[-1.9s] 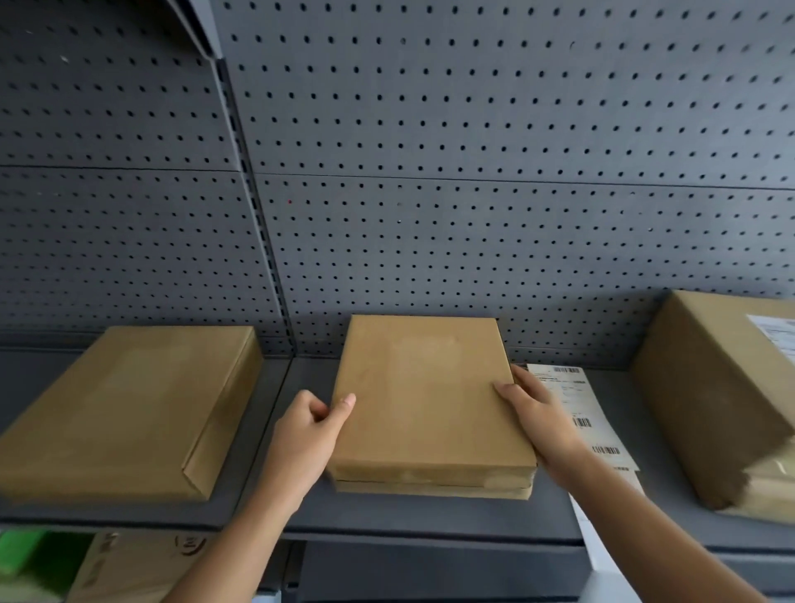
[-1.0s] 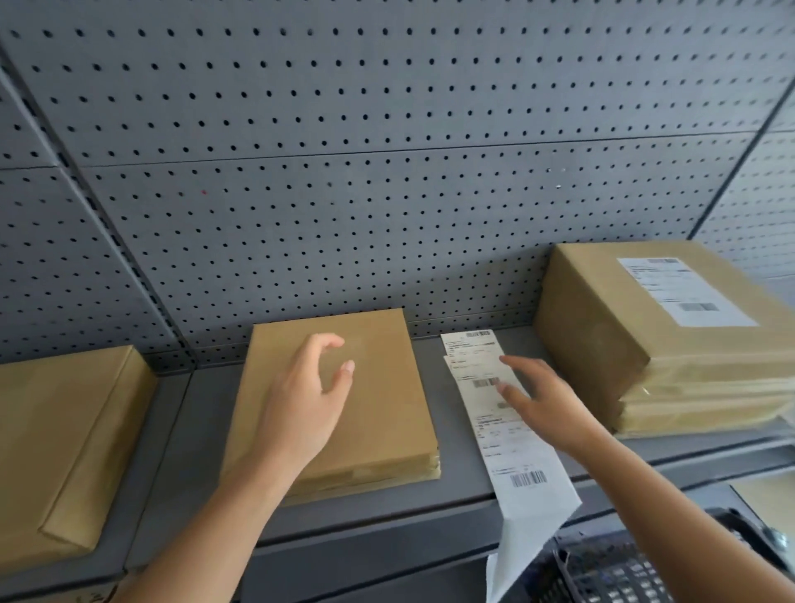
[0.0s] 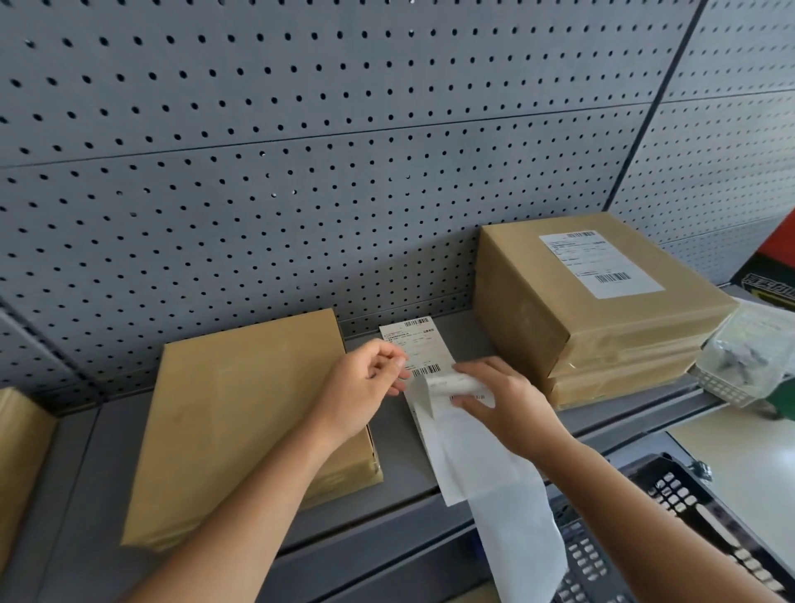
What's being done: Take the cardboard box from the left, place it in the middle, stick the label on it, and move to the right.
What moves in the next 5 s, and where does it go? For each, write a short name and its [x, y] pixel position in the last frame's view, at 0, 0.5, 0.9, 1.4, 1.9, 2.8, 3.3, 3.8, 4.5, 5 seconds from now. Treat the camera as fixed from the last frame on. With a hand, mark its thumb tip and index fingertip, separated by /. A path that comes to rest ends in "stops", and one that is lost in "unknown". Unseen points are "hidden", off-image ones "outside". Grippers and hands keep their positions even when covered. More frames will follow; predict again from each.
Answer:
white label backing strip: [487, 472] [442, 450] [432, 439] [445, 450] [438, 461] [431, 466] [421, 468] [404, 465] [412, 464] [428, 468]
white barcode shipping label: [453, 392] [440, 348] [425, 383] [435, 392] [432, 391] [428, 394] [424, 395] [413, 396] [422, 392] [429, 399]
left hand: [397, 358]/[404, 364] [396, 315]/[422, 359] [396, 339]/[410, 355] [403, 349]/[413, 360] [393, 354]/[411, 360] [386, 348]/[403, 356] [389, 347]/[401, 356] [391, 345]/[398, 356] [396, 352]/[401, 362] [390, 350]/[403, 347]
right hand: [455, 397]/[455, 362] [442, 371]/[452, 323] [432, 397]/[434, 361] [408, 356]/[398, 336] [412, 349]/[407, 332] [411, 346]/[407, 336] [407, 344]/[401, 333] [399, 340]/[396, 335] [410, 334]/[408, 334] [413, 347]/[407, 348]

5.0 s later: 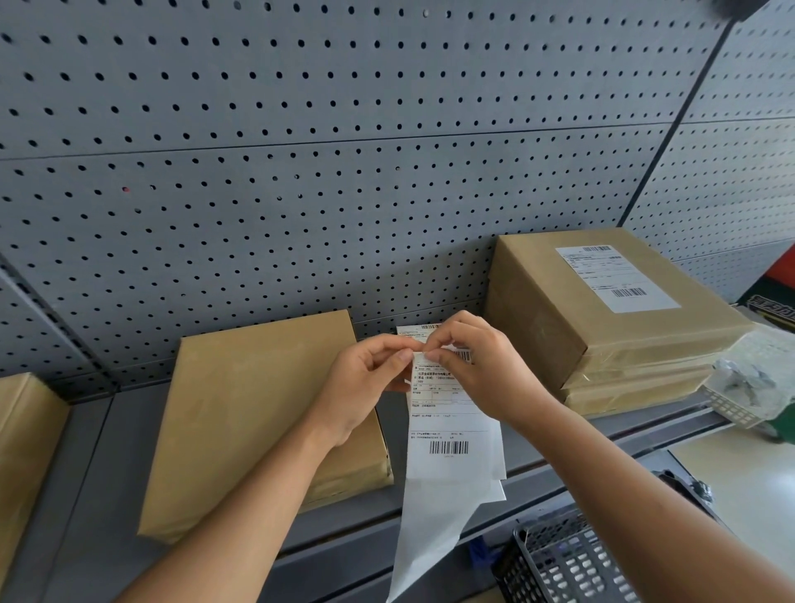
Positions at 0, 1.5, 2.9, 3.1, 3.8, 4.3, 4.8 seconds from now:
white label backing strip: [447, 472] [444, 452] [414, 437] stops
white barcode shipping label: [446, 404] [488, 284] [257, 348] [249, 351] [265, 393] [267, 397] [270, 400]
left hand: [407, 354]/[419, 351] [411, 396]/[413, 414] [217, 330]/[231, 338] [203, 338]/[220, 338] [223, 381]/[222, 372] [234, 387]/[215, 374] [251, 376]/[254, 338]
right hand: [430, 352]/[426, 352] [532, 196]/[536, 187] [295, 272]/[292, 242] [283, 323]/[276, 334] [290, 366]/[297, 345] [291, 373]/[297, 357] [278, 377]/[277, 353]

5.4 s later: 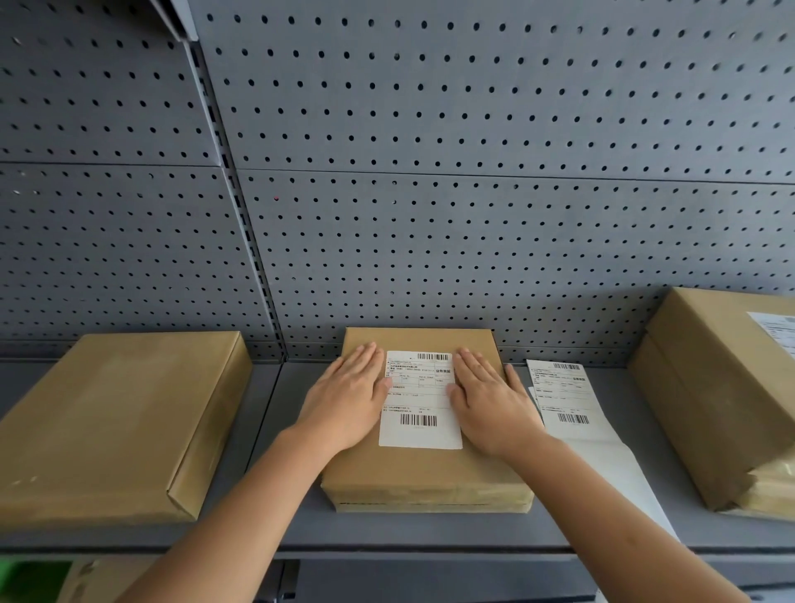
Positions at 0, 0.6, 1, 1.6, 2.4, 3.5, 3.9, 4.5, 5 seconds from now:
flat brown cardboard box: [422, 416] [422, 416] [422, 416] [422, 416] [496, 373] outside [781, 315] stops
white barcode shipping label: [420, 399] [418, 400] [420, 399] [420, 402] [500, 349] outside outside stops
left hand: [389, 374]/[380, 340] [401, 409]/[399, 367] [410, 445]/[412, 395] [347, 443]/[326, 396] [434, 385]/[441, 365] outside outside/[719, 289] [369, 272]/[356, 277] outside
right hand: [453, 382]/[456, 350] [444, 413]/[447, 373] [431, 450]/[428, 401] [504, 455]/[513, 408] [617, 394]/[606, 374] outside outside [607, 248]/[605, 230] [260, 328]/[268, 306]

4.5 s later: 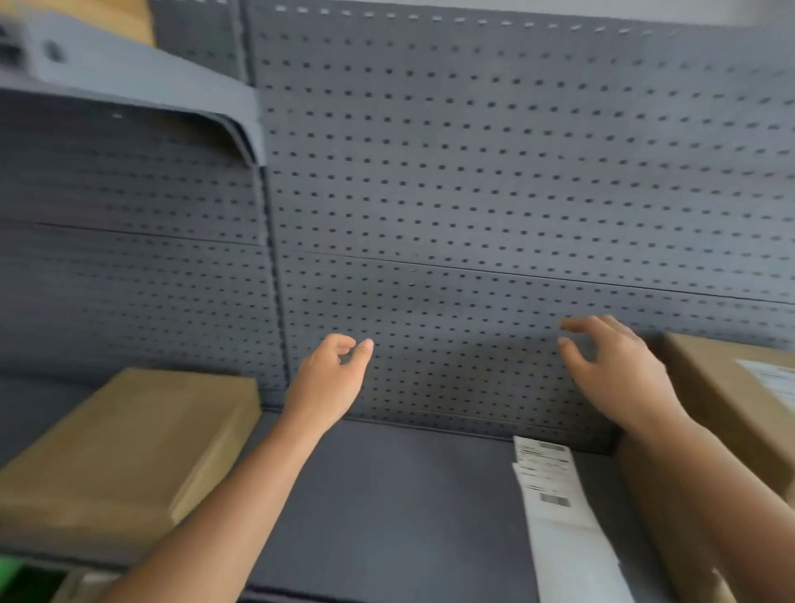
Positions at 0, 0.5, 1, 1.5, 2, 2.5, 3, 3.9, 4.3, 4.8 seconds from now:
flat brown cardboard box: [134, 450] [134, 450] [136, 454] [206, 448] [390, 465] [413, 473] [422, 472] stops
white label backing strip: [565, 528] [565, 528] [565, 528] [565, 528] [565, 528] [565, 528] [565, 528] outside [625, 601] [618, 556]
left hand: [368, 337]/[359, 341] [65, 394]/[62, 399] [7, 449]/[23, 460] [139, 442]/[124, 473] [327, 449]/[302, 479] [350, 458]/[325, 486] [406, 442]/[390, 417] [540, 477]/[545, 482] [567, 482]/[561, 517] [564, 495]/[567, 504]
right hand: [564, 338]/[566, 322] [276, 374]/[285, 357] [194, 427]/[235, 408] [284, 417]/[301, 405] [457, 446]/[473, 435] [468, 455]/[478, 440] [562, 494]/[563, 469] [593, 534]/[587, 523] [635, 478]/[622, 462] [648, 440]/[637, 425]

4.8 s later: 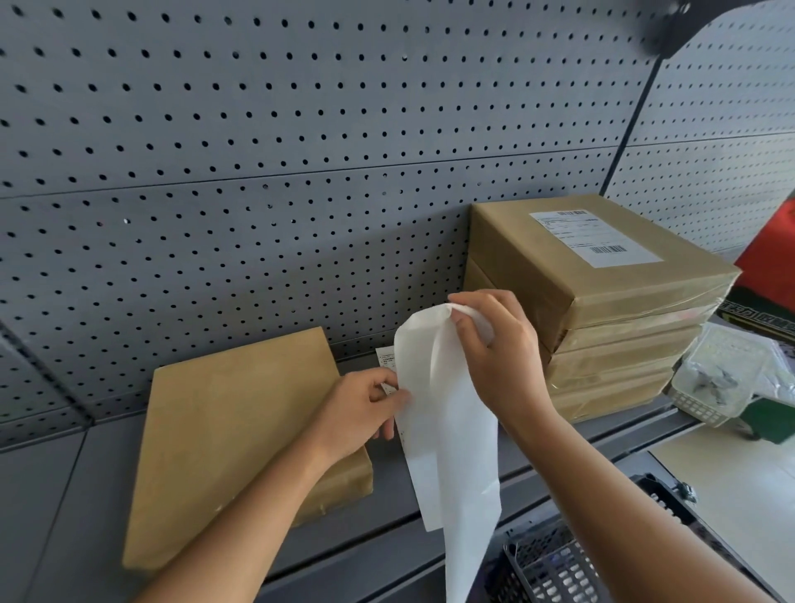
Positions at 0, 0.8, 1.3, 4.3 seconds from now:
white label backing strip: [453, 429] [435, 473] [431, 472] [437, 487]
white barcode shipping label: hidden [420, 381] [430, 402] [440, 346]
left hand: [408, 391]/[412, 398] [386, 364]/[379, 350] [397, 380]/[384, 360] [391, 397]/[397, 415]
right hand: [463, 314]/[453, 302] [438, 442]/[433, 426] [418, 357]/[409, 340] [488, 230]/[468, 219]

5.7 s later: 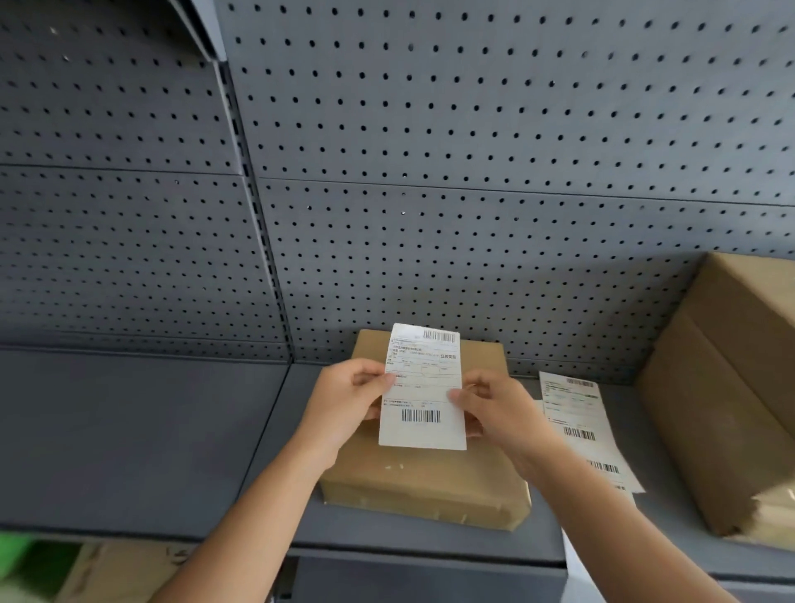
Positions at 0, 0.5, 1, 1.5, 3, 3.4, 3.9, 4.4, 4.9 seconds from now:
flat brown cardboard box: [429, 433] [429, 433] [429, 433] [429, 433] [429, 433] [429, 433] [423, 427] [515, 367] outside
white barcode shipping label: [422, 385] [429, 393] [428, 397] [430, 401] [424, 401] [424, 403] [426, 402] [525, 338] outside
left hand: [389, 377]/[395, 376] [400, 379]/[398, 375] [399, 386]/[395, 390] [420, 371]/[425, 334] [383, 418]/[385, 377] [400, 459]/[407, 408] [353, 431]/[348, 414] [446, 387]/[451, 355] outside
right hand: [454, 393]/[450, 391] [457, 397]/[466, 366] [456, 397]/[461, 367] [453, 381]/[454, 358] [464, 431]/[472, 393] [428, 482]/[430, 429] [506, 458]/[522, 436] [650, 399]/[645, 380] outside

